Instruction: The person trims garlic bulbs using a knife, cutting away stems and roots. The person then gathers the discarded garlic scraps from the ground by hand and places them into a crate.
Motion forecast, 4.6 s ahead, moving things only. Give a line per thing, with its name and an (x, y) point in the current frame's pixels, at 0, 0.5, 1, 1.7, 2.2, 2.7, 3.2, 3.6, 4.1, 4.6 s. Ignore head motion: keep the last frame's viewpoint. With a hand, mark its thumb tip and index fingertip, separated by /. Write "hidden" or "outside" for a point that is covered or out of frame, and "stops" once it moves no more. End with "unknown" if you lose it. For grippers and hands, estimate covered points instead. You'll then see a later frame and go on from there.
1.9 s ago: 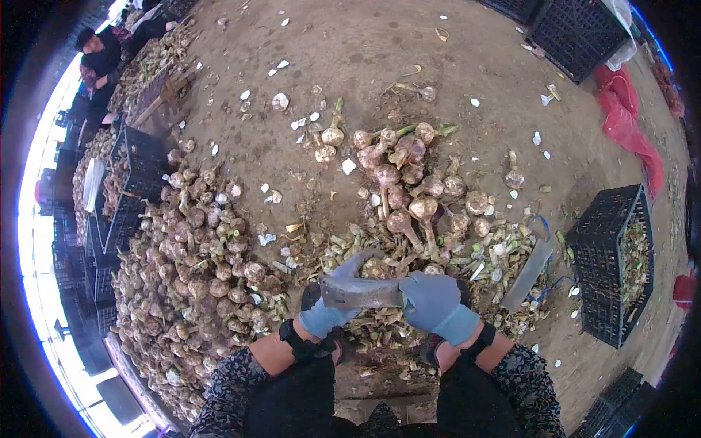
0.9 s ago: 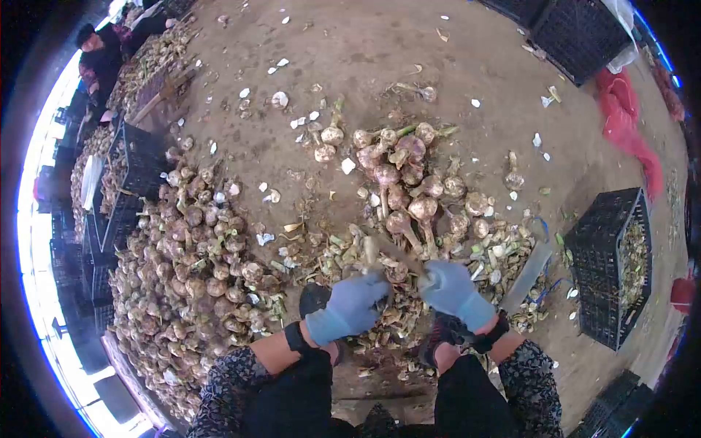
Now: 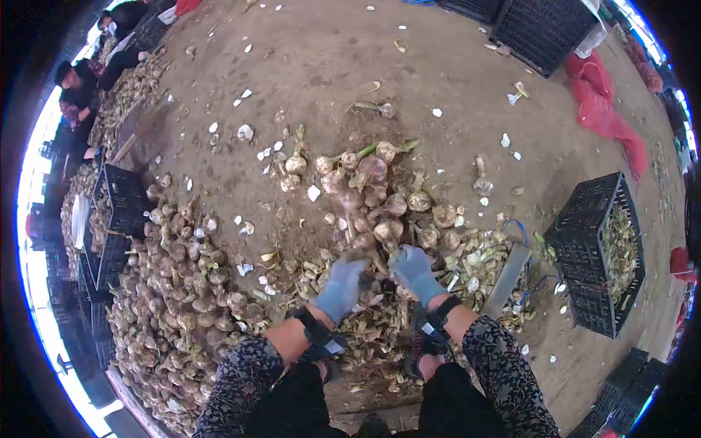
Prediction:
knife: (394, 250) (370, 287) (332, 315) (404, 265) (397, 259) (353, 279) (316, 319) (334, 321) (327, 324) (397, 259)
large pale garlic bulb: (388, 230) (347, 266) (336, 293) (325, 318) (214, 266) hidden hidden hidden hidden hidden
brownish garlic bulb: (364, 243) (364, 243) (364, 243) (364, 243) (364, 243) (334, 270) (323, 293) (336, 299) (334, 297) (333, 323)
left hand: (367, 265)/(373, 256) (348, 285)/(352, 264) (327, 297)/(334, 280) (339, 340)/(330, 300) (251, 305)/(248, 291) (327, 293)/(337, 276) (318, 308)/(308, 276) (331, 311)/(318, 283) (336, 321)/(323, 282) (334, 360)/(338, 325)
right hand: (391, 261)/(398, 257) (387, 309)/(389, 293) (372, 324)/(367, 309) (423, 289)/(425, 279) (420, 280)/(424, 271) (348, 302)/(358, 289) (362, 325)/(356, 313) (365, 322)/(362, 309) (368, 328)/(366, 316) (420, 283)/(422, 269)

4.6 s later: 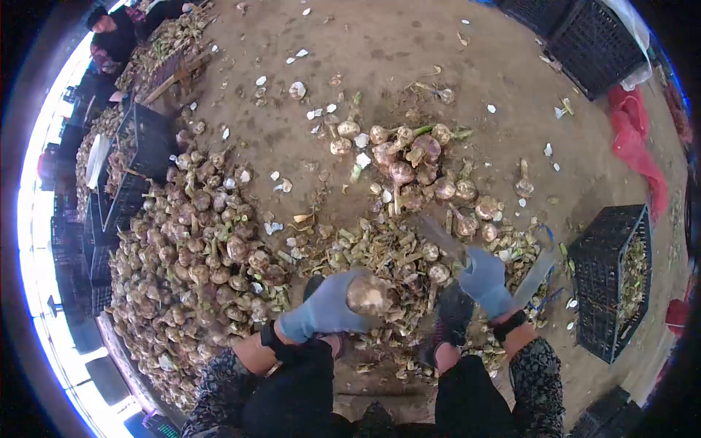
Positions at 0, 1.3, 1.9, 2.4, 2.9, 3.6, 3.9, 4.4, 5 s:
knife: (442, 240) (380, 270) (449, 240) (475, 197) (457, 215) (381, 283) (394, 286) (396, 268) (459, 228)
small garlic bulb: (429, 252) (429, 252) (429, 252) (427, 219) (425, 260) (400, 262) (403, 267) (402, 282) hidden
left hand: (374, 333)/(383, 296) (375, 315)/(391, 299) (288, 248)/(281, 218) (419, 250)/(410, 224) (408, 279)/(406, 252) (402, 279)/(398, 255) (412, 292)/(409, 271) (389, 306)/(400, 295) (317, 263)/(327, 246)
right hand: (461, 267)/(465, 254) (413, 294)/(412, 280) (441, 271)/(440, 265) (457, 235)/(462, 221) (433, 266)/(434, 250) (420, 298)/(421, 285) (426, 288)/(428, 277) (428, 293)/(428, 279) (461, 264)/(468, 254)

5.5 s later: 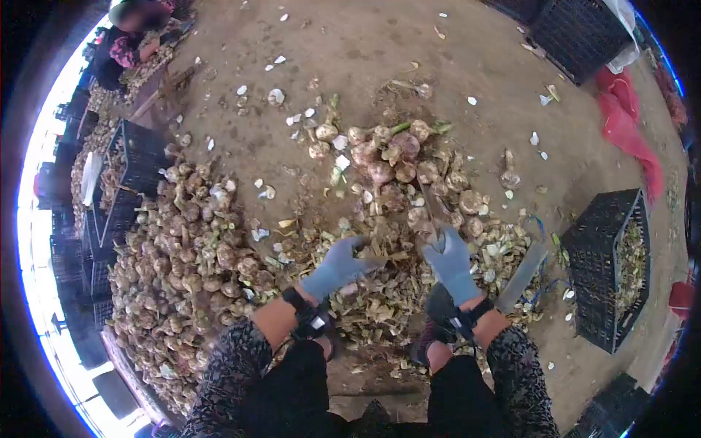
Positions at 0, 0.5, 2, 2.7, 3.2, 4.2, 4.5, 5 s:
knife: (429, 208) (394, 275) (355, 293) (441, 240) (432, 241) (408, 244) (370, 281) (390, 276)
garlic bulb: hidden (370, 275) (365, 273) (361, 295) hidden hidden hidden hidden
garlic bulb: hidden (413, 206) (413, 206) (413, 206) (402, 212) (380, 226) (389, 261) (376, 266)
left hand: (377, 267)/(368, 241) (375, 287)/(376, 276) (372, 291)/(369, 261) (375, 321)/(373, 281) (197, 250)/(183, 250) (384, 241)/(379, 222) (382, 267)/(377, 242) (382, 278)/(374, 254)
right hand: (425, 247)/(434, 230) (399, 299)/(403, 281) (392, 310)/(393, 296) (454, 274)/(461, 266) (430, 205)/(437, 188) (426, 277)/(434, 265) (410, 297)/(414, 283) (418, 291)/(422, 274)

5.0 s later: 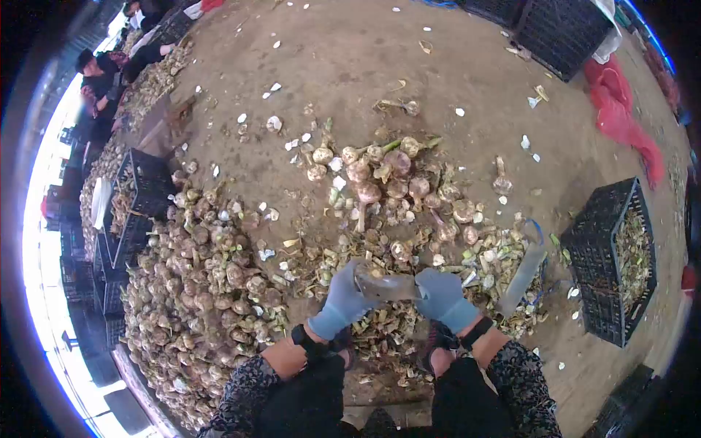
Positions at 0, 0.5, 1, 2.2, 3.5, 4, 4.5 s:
knife: (387, 287) (386, 291) (389, 269) (382, 280) (367, 290) (373, 301) (389, 291)
pink garlic bulb: (367, 192) (367, 192) (367, 192) (367, 192) (374, 267) (368, 284) (378, 275)
left hand: (378, 289)/(372, 267) (382, 304)/(367, 275) (393, 303)/(390, 277) (375, 316)/(388, 304) (368, 269)/(368, 249) (361, 279)/(375, 278) (391, 306)/(387, 267)
right hand: (415, 299)/(417, 284) (415, 298)/(417, 284) (413, 293)/(419, 282) (420, 298)/(420, 289) (405, 304)/(403, 290) (404, 311)/(401, 293) (421, 302)/(422, 289)

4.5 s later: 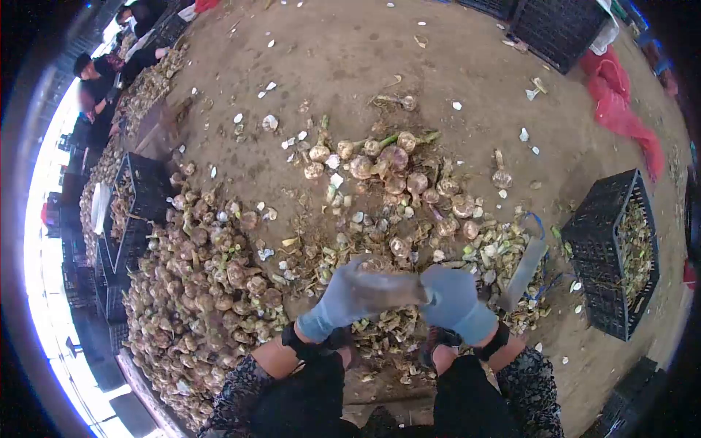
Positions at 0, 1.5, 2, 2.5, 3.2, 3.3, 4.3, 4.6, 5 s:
knife: (388, 289) (441, 249) (377, 278) (467, 238) (415, 263) (412, 265) (352, 289) (411, 271) (470, 249)
pink garlic bulb: (375, 274) (375, 297) hidden hidden hidden hidden hidden hidden hidden
garlic bulb: (400, 246) (400, 246) (400, 246) (400, 246) (387, 273) (381, 281) (363, 268) (342, 279) hidden
left hand: (390, 304)/(385, 264) (394, 318)/(381, 277) (376, 319)/(389, 305) (253, 277)/(255, 263) (394, 282)/(398, 254) (387, 289)/(394, 261) (373, 288)/(359, 257) (364, 291)/(349, 261) (269, 261)/(260, 245)
right hand: (421, 299)/(421, 286) (449, 281)/(454, 275) (412, 301)/(407, 286) (464, 279)/(468, 269) (425, 289)/(431, 274) (417, 289)/(420, 273) (393, 297)/(391, 283) (445, 271)/(448, 267) (468, 262)/(475, 253)

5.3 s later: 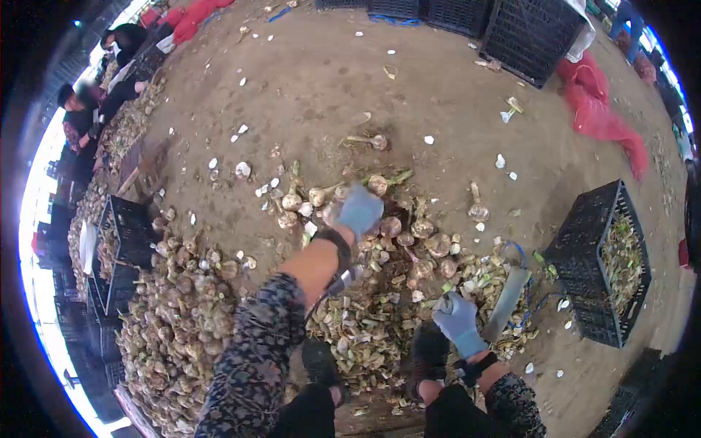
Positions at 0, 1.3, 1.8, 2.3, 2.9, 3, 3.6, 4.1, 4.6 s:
knife: hidden (343, 351) (426, 283) (384, 298) (356, 333) (365, 331) (439, 274) (379, 319) (342, 346)
large purple garlic bulb: hidden (356, 328) (357, 354) (360, 359) hidden hidden hidden hidden hidden
small garlic bulb: hidden (379, 282) (379, 282) (379, 282) (379, 282) (379, 282) (379, 282) (355, 298) (354, 328)
left hand: (376, 223)/(377, 201) (357, 339)/(354, 315) (365, 386)/(362, 340) (367, 373)/(353, 333) (356, 373)/(373, 359) (353, 374)/(371, 362) (385, 319)/(397, 305) (354, 312)/(341, 283) (364, 341)/(356, 316)
right hand: (436, 310)/(444, 296) (380, 359)/(378, 344) (442, 305)/(448, 301) (413, 327)/(416, 317) (386, 349)/(386, 337) (395, 348)/(395, 336) (436, 316)/(442, 301) (403, 339)/(409, 326) (381, 356)/(381, 342)

